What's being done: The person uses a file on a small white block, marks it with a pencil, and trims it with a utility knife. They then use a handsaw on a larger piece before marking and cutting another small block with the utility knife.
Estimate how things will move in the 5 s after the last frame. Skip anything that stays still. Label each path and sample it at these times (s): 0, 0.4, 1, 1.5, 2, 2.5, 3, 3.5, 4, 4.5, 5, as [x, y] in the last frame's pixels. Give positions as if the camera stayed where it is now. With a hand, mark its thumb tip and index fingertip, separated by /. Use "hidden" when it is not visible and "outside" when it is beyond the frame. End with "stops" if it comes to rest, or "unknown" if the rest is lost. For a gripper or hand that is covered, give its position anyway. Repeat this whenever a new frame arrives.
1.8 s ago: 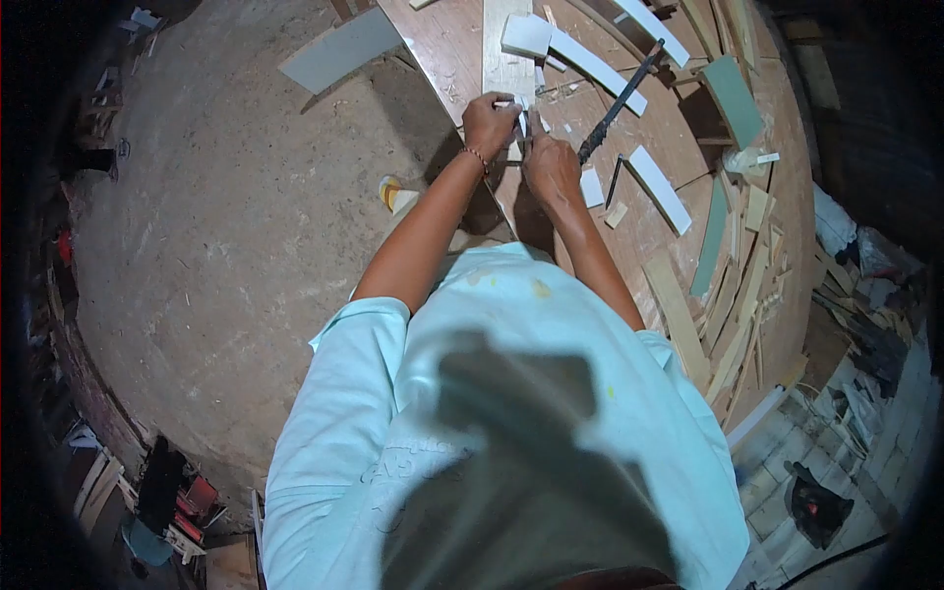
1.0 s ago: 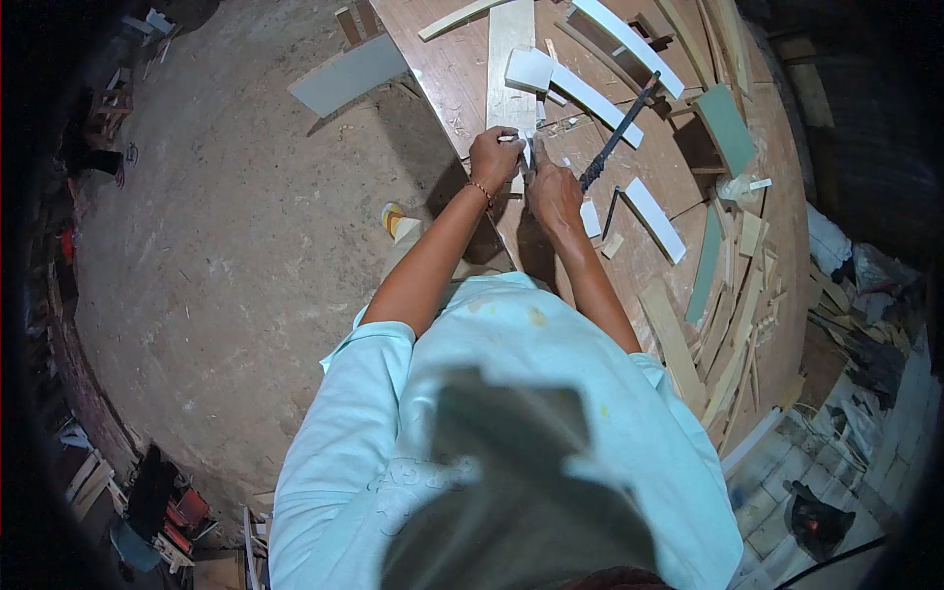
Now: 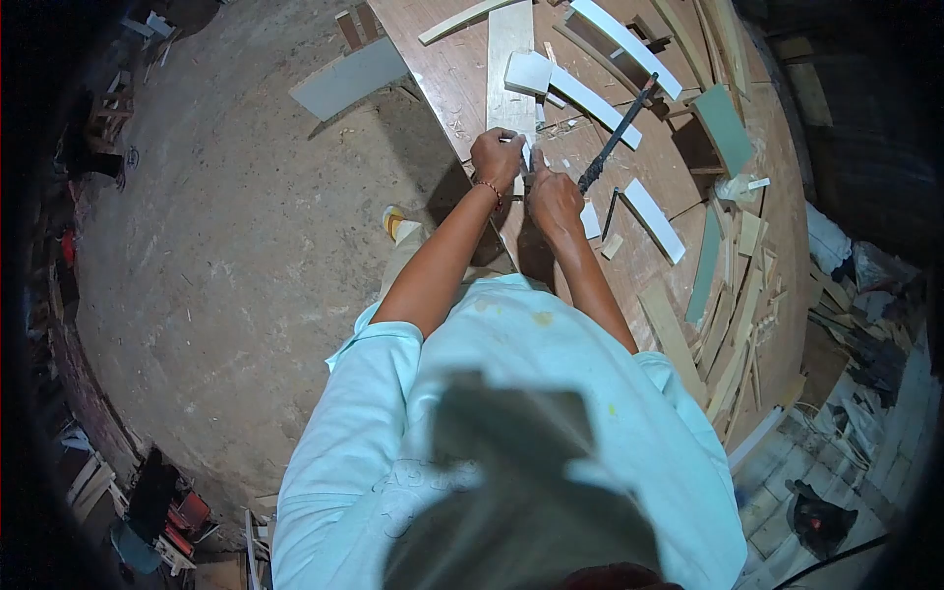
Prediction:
right hand: [542, 174]/[541, 148] [542, 183]/[546, 151] [543, 176]/[543, 142] [542, 171]/[540, 139] [540, 165]/[541, 144] [542, 173]/[541, 153] [545, 181]/[544, 158] [549, 192]/[547, 161] [555, 194]/[557, 160] [551, 189]/[549, 156] [548, 189]/[550, 164]

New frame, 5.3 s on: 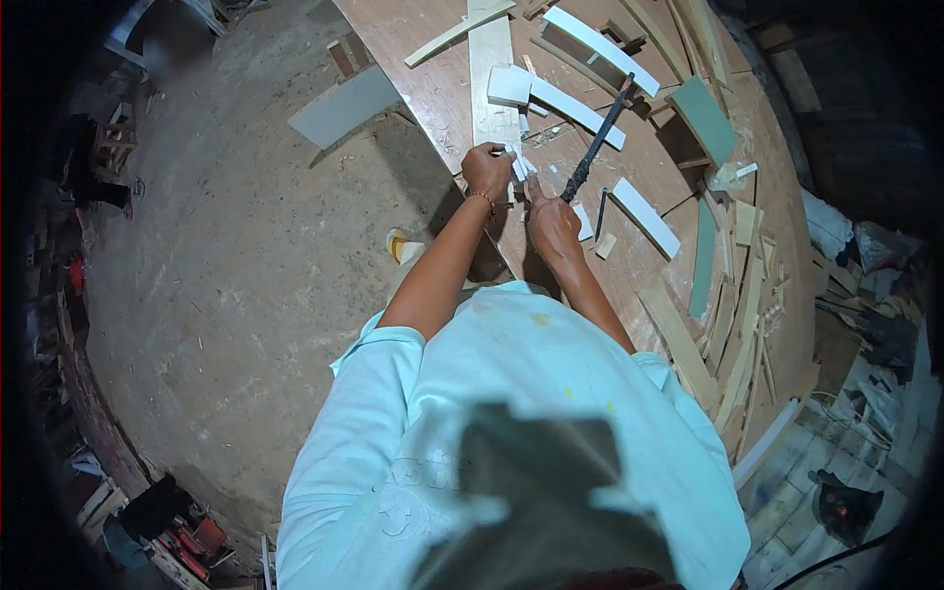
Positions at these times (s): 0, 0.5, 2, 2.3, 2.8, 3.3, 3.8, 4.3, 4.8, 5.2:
red utility knife: [527, 187] [546, 193] [526, 183] [528, 188] [532, 197] [550, 216] [542, 185] [534, 180] [532, 176] [537, 193]
right hand: [541, 204]/[539, 176] [549, 210]/[550, 178] [535, 196]/[537, 169] [537, 199]/[537, 171] [539, 211]/[537, 180] [547, 226]/[559, 210] [545, 195]/[549, 196] [537, 186]/[538, 196] [533, 185]/[539, 188] [538, 200]/[542, 207]

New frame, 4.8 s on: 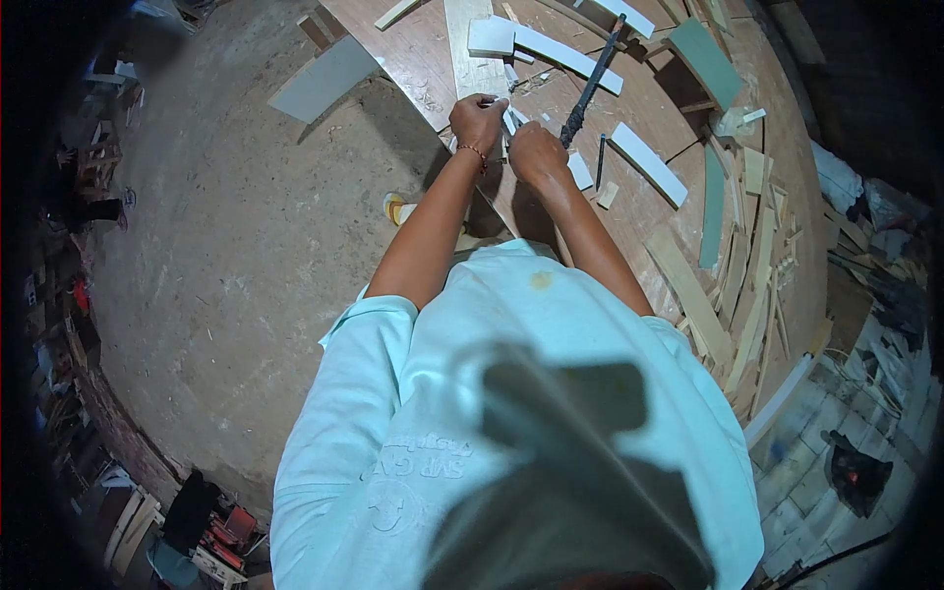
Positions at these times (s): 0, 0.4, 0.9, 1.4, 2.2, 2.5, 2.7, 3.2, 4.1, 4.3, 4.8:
red utility knife: [518, 125] [525, 143] [550, 163] [567, 186] stops
thin handsaw with black wrapped handle: [593, 81] [593, 81] [593, 81] [601, 79] [513, 97] [510, 99] [509, 101] [504, 92] [510, 101] stops
right hand: [522, 135]/[530, 138] [529, 150]/[534, 158] [553, 175]/[559, 176] [567, 123]/[589, 119] [529, 148]/[536, 154] [527, 153]/[537, 159] [525, 156]/[536, 162] [524, 149]/[531, 158] [525, 162]/[534, 166] stops

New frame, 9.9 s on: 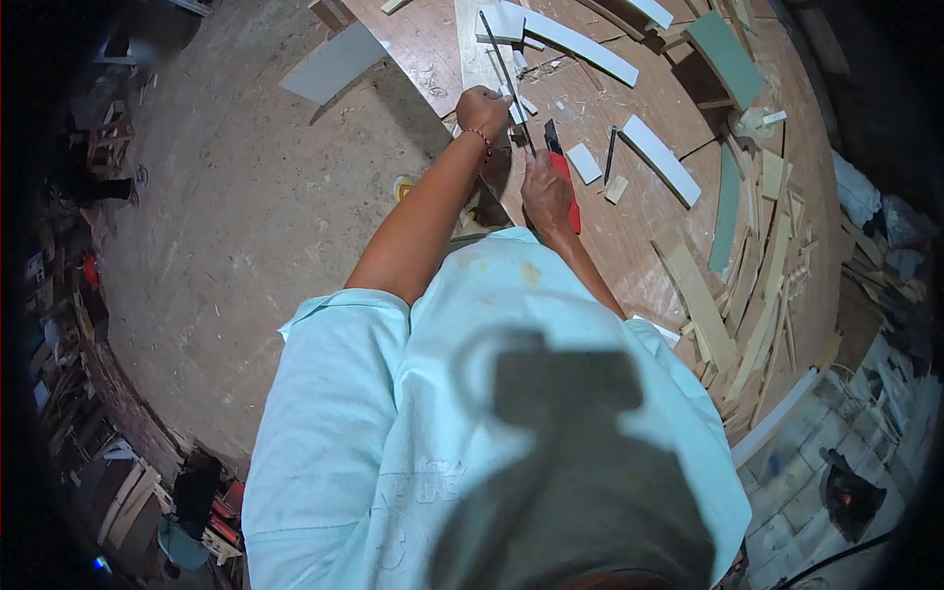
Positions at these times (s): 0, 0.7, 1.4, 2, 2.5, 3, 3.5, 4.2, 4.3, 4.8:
thin handsaw with black wrapped handle: [512, 91] [514, 91] [515, 90] [513, 92] [511, 89] [510, 84] [503, 74] [526, 81] [523, 80] [512, 68]
left hand: [503, 99]/[495, 104] [509, 100]/[499, 107] [512, 104]/[499, 101] [509, 105]/[501, 104] [510, 108]/[497, 96] [511, 110]/[495, 95] [510, 109]/[495, 95] [501, 106]/[489, 88] stops
right hand: [529, 159]/[538, 163] [524, 162]/[533, 166] [535, 159]/[537, 160] [523, 164]/[533, 163] [522, 161]/[531, 162] [524, 159]/[533, 160] [520, 139]/[528, 144] [535, 153]/[543, 156] [533, 151]/[540, 155] [526, 136]/[535, 140]

